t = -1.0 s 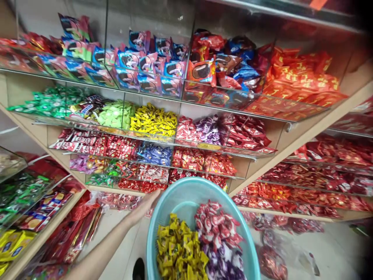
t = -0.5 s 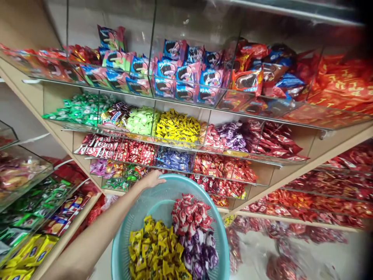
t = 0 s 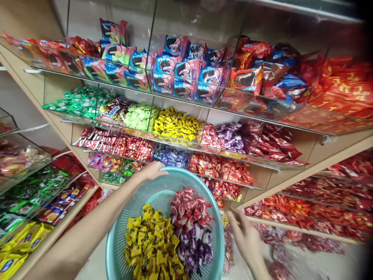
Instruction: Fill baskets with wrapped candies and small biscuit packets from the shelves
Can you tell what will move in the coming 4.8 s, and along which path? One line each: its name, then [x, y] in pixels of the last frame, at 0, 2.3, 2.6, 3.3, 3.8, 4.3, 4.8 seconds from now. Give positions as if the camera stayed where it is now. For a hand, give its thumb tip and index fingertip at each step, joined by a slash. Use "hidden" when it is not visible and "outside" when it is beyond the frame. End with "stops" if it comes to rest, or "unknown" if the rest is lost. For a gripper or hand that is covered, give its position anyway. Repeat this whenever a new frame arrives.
teal plastic basket: [166, 229] [179, 207] [178, 207] [179, 207] [177, 208] stops
left hand: [169, 174]/[163, 175] [179, 164]/[171, 169] stops
right hand: [223, 218]/[221, 213] [217, 170]/[215, 164] [202, 162]/[203, 158] [213, 169]/[209, 167] [212, 173]/[211, 170] stops

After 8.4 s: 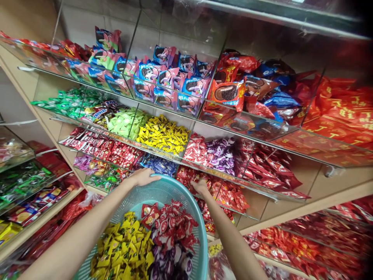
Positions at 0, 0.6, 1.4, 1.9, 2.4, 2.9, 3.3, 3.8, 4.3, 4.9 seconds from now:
teal plastic basket: [147, 233] [146, 239] [145, 243] [144, 242] [145, 237] [149, 229] stops
small red biscuit packets: hidden [193, 180] [171, 191] [153, 200] [156, 202] stops
right hand: [190, 181]/[195, 183] [191, 181]/[199, 180] [168, 197]/[167, 192] [153, 206]/[152, 193] [190, 177]/[189, 177] unknown

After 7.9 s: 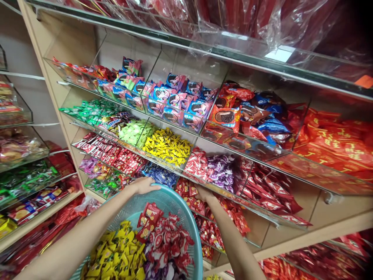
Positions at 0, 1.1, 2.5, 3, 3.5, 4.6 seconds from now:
teal plastic basket: [140, 242] [137, 260] [139, 265] [139, 267] stops
small red biscuit packets: hidden [138, 210] [123, 227] [128, 221] [131, 224] [127, 227]
right hand: [197, 197]/[192, 184] [138, 216]/[143, 208] [118, 237]/[129, 220] [127, 222]/[133, 214] [91, 254]/[100, 234] outside

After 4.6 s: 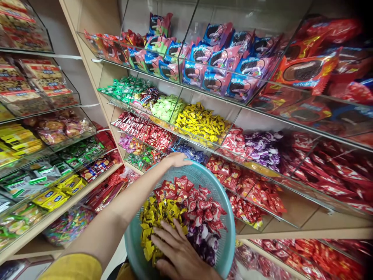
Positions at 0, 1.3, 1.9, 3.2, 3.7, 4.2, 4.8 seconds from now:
teal plastic basket: [180, 222] [176, 218] [175, 210] [180, 201] [179, 204] stops
right hand: [160, 267]/[151, 239] [163, 194]/[164, 181] [218, 174]/[230, 174] [210, 160]/[216, 159] [224, 156]/[226, 156] [228, 166]/[228, 160] [226, 172]/[220, 161]

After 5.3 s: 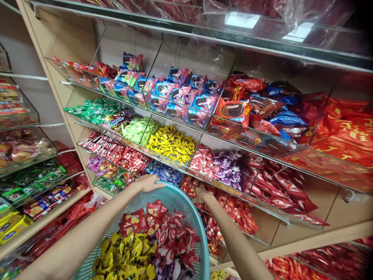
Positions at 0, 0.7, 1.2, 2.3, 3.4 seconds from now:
teal plastic basket: [148, 240] [144, 250] [144, 253] [144, 256] [145, 251]
small red biscuit packets: hidden [202, 197] [153, 209] [143, 216] [148, 214]
right hand: [192, 204]/[195, 198] [200, 200]/[200, 191] [157, 218]/[156, 207] [147, 229]/[146, 215] [153, 208]/[160, 204]

